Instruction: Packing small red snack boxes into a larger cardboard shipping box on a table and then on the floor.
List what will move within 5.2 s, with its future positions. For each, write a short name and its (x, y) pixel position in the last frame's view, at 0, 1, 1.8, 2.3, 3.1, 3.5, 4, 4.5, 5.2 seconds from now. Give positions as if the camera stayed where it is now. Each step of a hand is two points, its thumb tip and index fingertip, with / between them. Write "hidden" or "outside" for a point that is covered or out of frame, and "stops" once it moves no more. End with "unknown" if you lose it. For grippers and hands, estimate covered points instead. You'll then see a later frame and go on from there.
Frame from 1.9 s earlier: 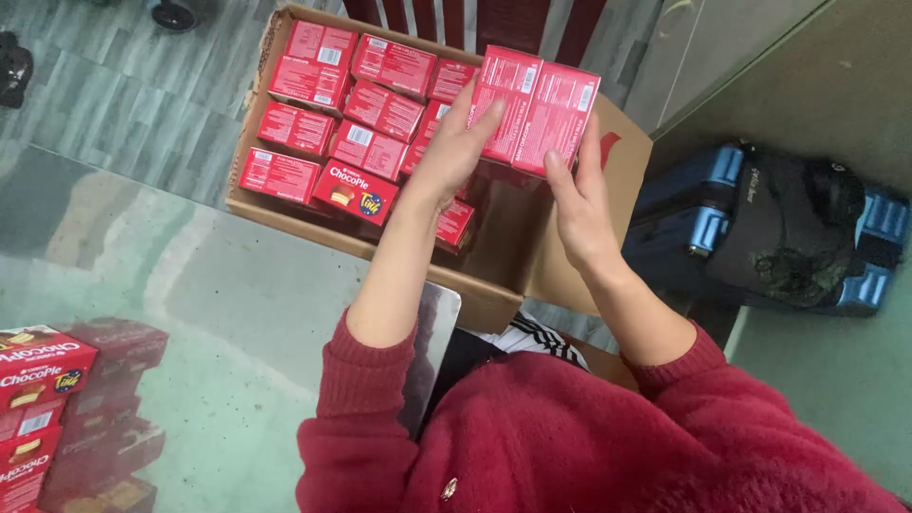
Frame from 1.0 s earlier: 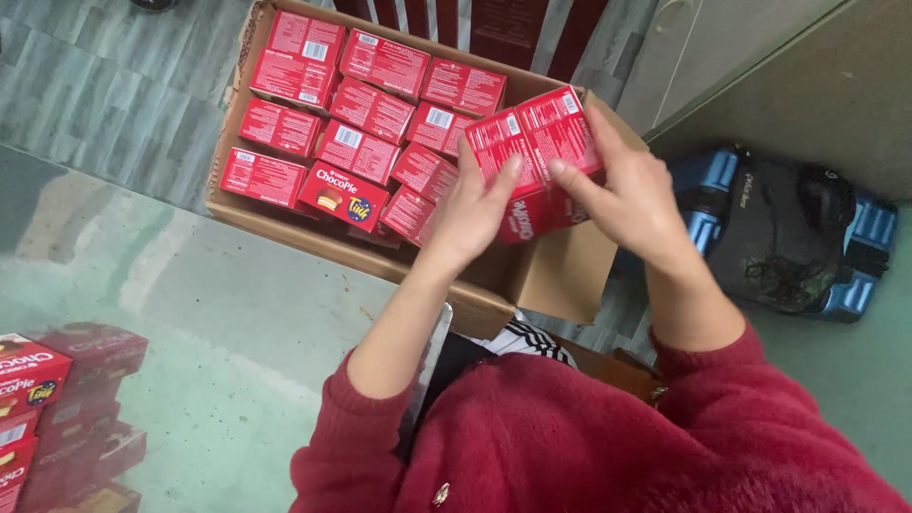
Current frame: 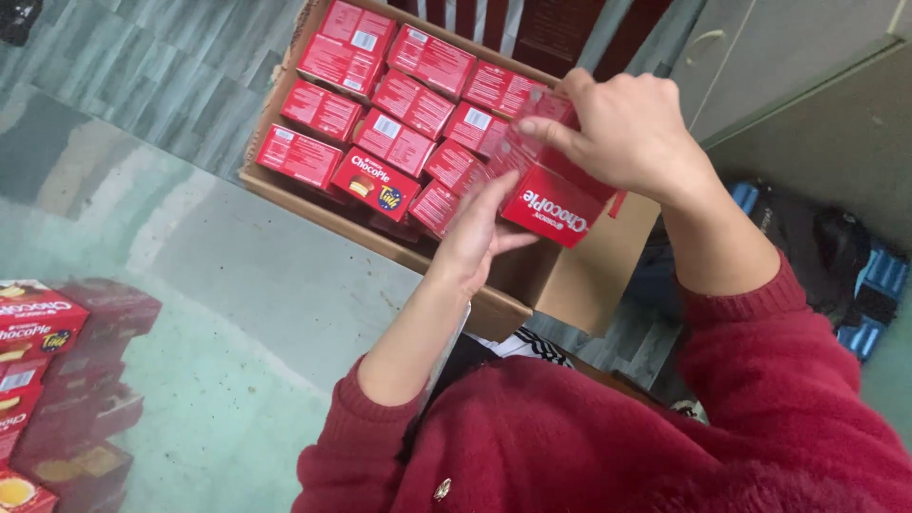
pair of red ChocoPie boxes: (549, 174) (324, 28) (354, 4) stops
Cosy and ChocoPie box pair: hidden hidden outside outside (24, 379) (76, 398) (132, 459) outside outside
left hand: (516, 175)/(518, 172) (364, 69)/(306, 77) (20, 343)/outside outside outside (65, 415)/(70, 397) (134, 482)/(114, 488) outside outside
right hand: (523, 128)/(575, 89) (351, 5)/outside (111, 136)/(76, 98) outside/(4, 250) (24, 315)/(51, 298) (67, 346)/(93, 329) (137, 400)/(128, 382) outside outside

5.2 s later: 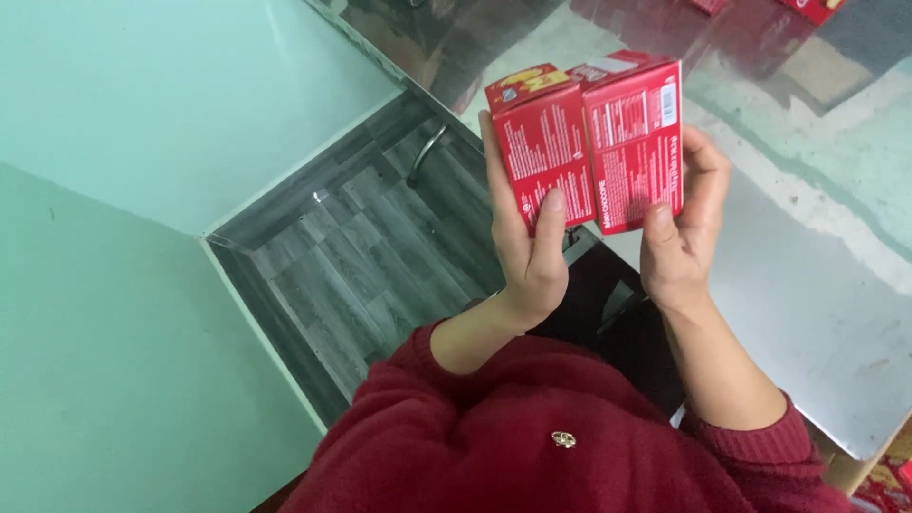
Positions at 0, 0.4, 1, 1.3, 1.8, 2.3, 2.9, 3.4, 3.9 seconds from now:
Cosy and ChocoPie box pair: (587, 147) (828, 173) outside outside outside outside outside stops
left hand: (557, 194)/(486, 124) (758, 219)/(696, 110) outside outside outside outside outside outside outside
right hand: (665, 209)/(689, 128) (889, 287)/outside outside outside outside outside outside outside outside

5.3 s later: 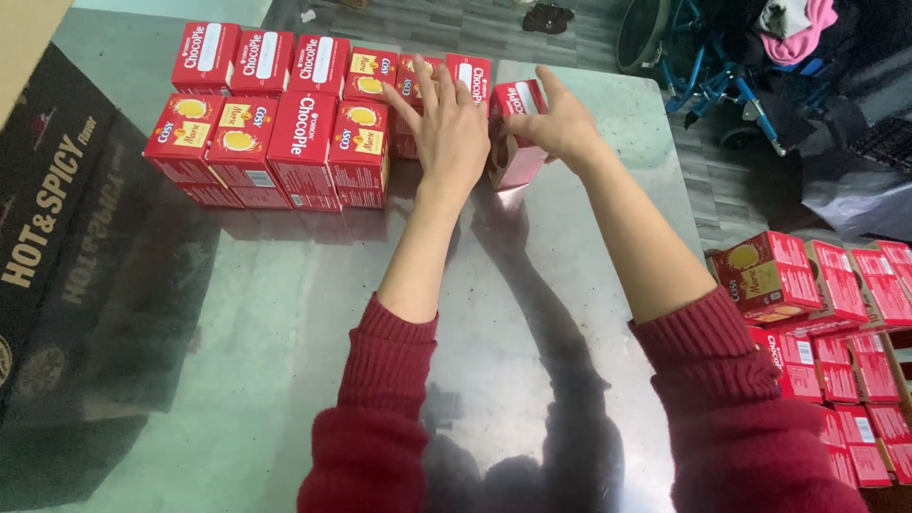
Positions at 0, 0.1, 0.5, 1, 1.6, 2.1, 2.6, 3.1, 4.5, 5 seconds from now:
small red ChocoPie box: (519, 131) (519, 134) (530, 123) (532, 166) (529, 163) (517, 162) (514, 158) (536, 159) (512, 166) (540, 171)
small red ChocoPie box: (470, 83) (471, 83) (494, 101) (481, 156) (485, 168) (477, 169) (472, 171) (471, 169) (466, 165) (491, 165)
left hand: (486, 102)/(460, 81) (494, 103)/(460, 88) (514, 130)/(471, 68) (480, 183)/(466, 118) (494, 219)/(443, 117) (504, 214)/(457, 125) (481, 215)/(453, 126) (482, 209)/(449, 124) (480, 210)/(442, 113) (520, 193)/(488, 126)
right hand: (510, 121)/(540, 68) (512, 128)/(540, 66) (517, 147)/(543, 100) (506, 182)/(553, 150) (505, 210)/(581, 162) (490, 217)/(550, 157) (491, 226)/(520, 157) (547, 174)/(574, 166) (550, 184)/(539, 207) (565, 159)/(536, 172)

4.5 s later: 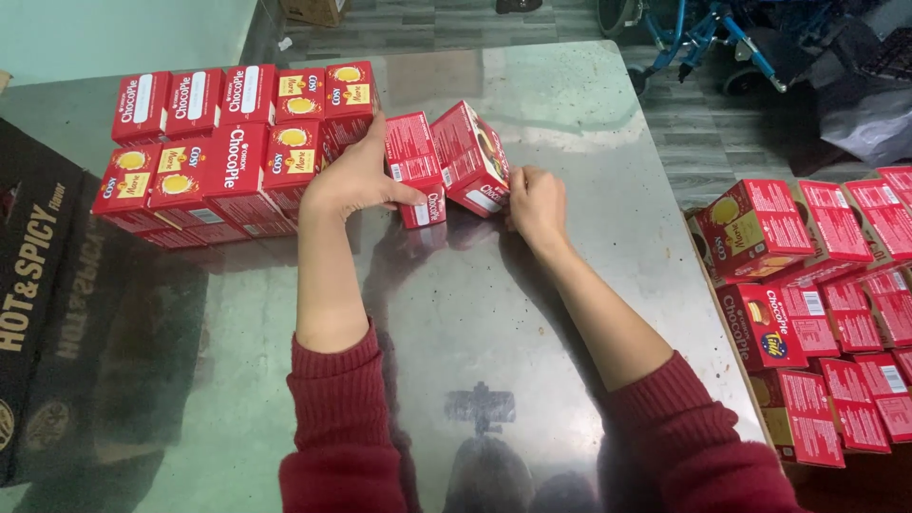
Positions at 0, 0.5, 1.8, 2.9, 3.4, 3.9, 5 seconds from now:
small red ChocoPie box: (472, 158) (487, 160) outside outside stops
small red ChocoPie box: (415, 167) (439, 161) (895, 306) (885, 309) stops
red Cosy Marie biscuit box: (349, 97) (349, 97) (349, 97) (349, 97) (349, 97) (349, 97) (394, 160)
red Cosy Marie biscuit box: (294, 161) (294, 161) (294, 161) (294, 161) (294, 161) (294, 161) (319, 153)
left hand: (428, 210)/(378, 120) (461, 186)/(427, 124) outside/(871, 267) (825, 344)/(826, 235) (339, 166)/(257, 121) (335, 183)/(287, 137) (344, 190)/(308, 126)
right hand: (509, 170)/(504, 195) (498, 145)/(484, 161) outside outside (680, 194)/(687, 142) (358, 134)/(337, 61) (408, 128)/(379, 130)

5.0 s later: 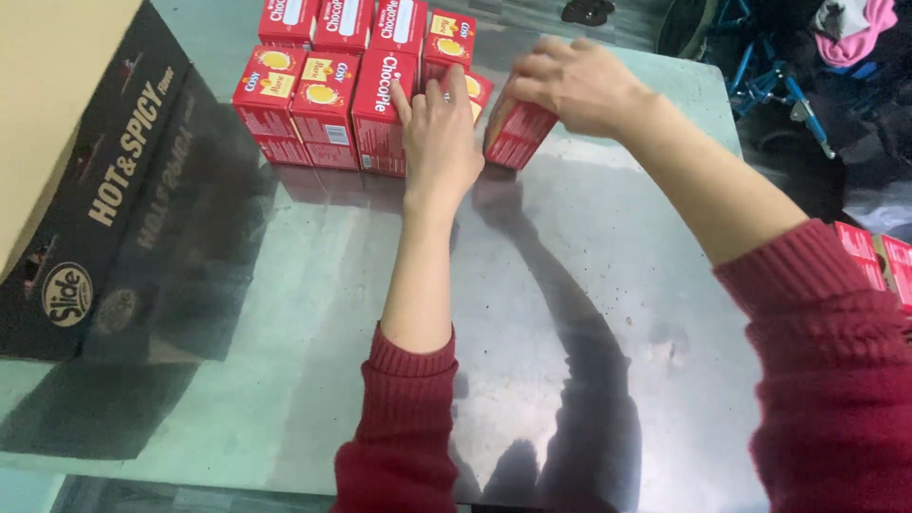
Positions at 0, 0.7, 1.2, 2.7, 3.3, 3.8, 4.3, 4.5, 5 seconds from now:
red Cosy Marie biscuit box: (519, 125) (529, 151) (622, 143) (904, 310) outside stops
red Cosy Marie biscuit box: (470, 97) (493, 115) (602, 208) (812, 291) (852, 352) (839, 336) stops
red Cosy Marie biscuit box: (326, 97) (326, 97) (326, 97) (326, 97) (326, 97) (326, 97) (326, 97) (329, 91) (337, 79)
left hand: (462, 142)/(456, 69) (492, 129)/(458, 58) (620, 150)/(593, 128) (845, 321)/(798, 261) (884, 405)/(862, 313) (857, 377)/(859, 290) (551, 146)/(546, 65) (374, 87)/(330, 36) (360, 116)/(329, 68)
right hand: (542, 97)/(512, 92) (519, 200)/(508, 76) (580, 243)/(665, 135) outside outside outside unknown

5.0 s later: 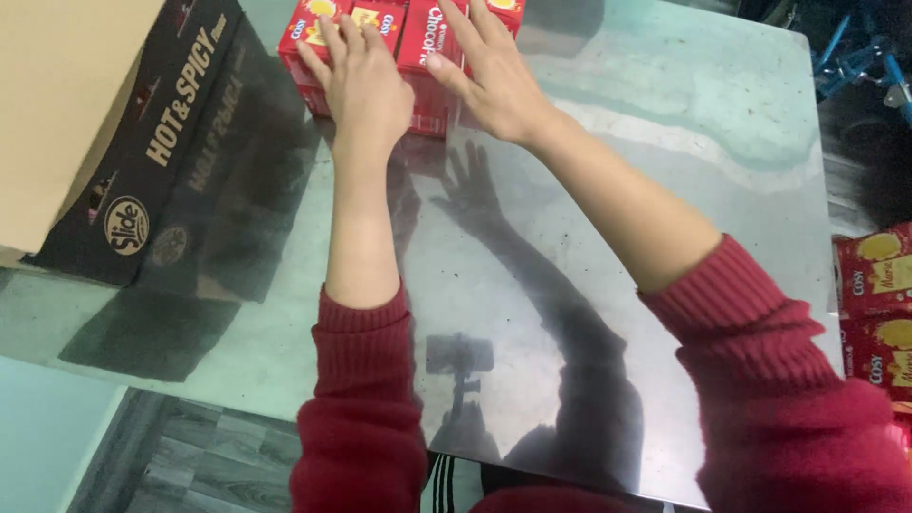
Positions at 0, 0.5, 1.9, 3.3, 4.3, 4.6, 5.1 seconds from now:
red Cosy Marie biscuit box: (373, 31) (375, 38) (568, 184) outside outside outside outside
larger red ChocoPie box: (428, 50) (430, 50) (617, 187) outside outside outside outside
left hand: (395, 73)/(366, 20) (380, 34)/(363, 40) (581, 170)/(573, 152) outside outside outside outside
right hand: (432, 57)/outside (423, 54)/(435, 71) (653, 166)/(636, 146) outside outside outside outside

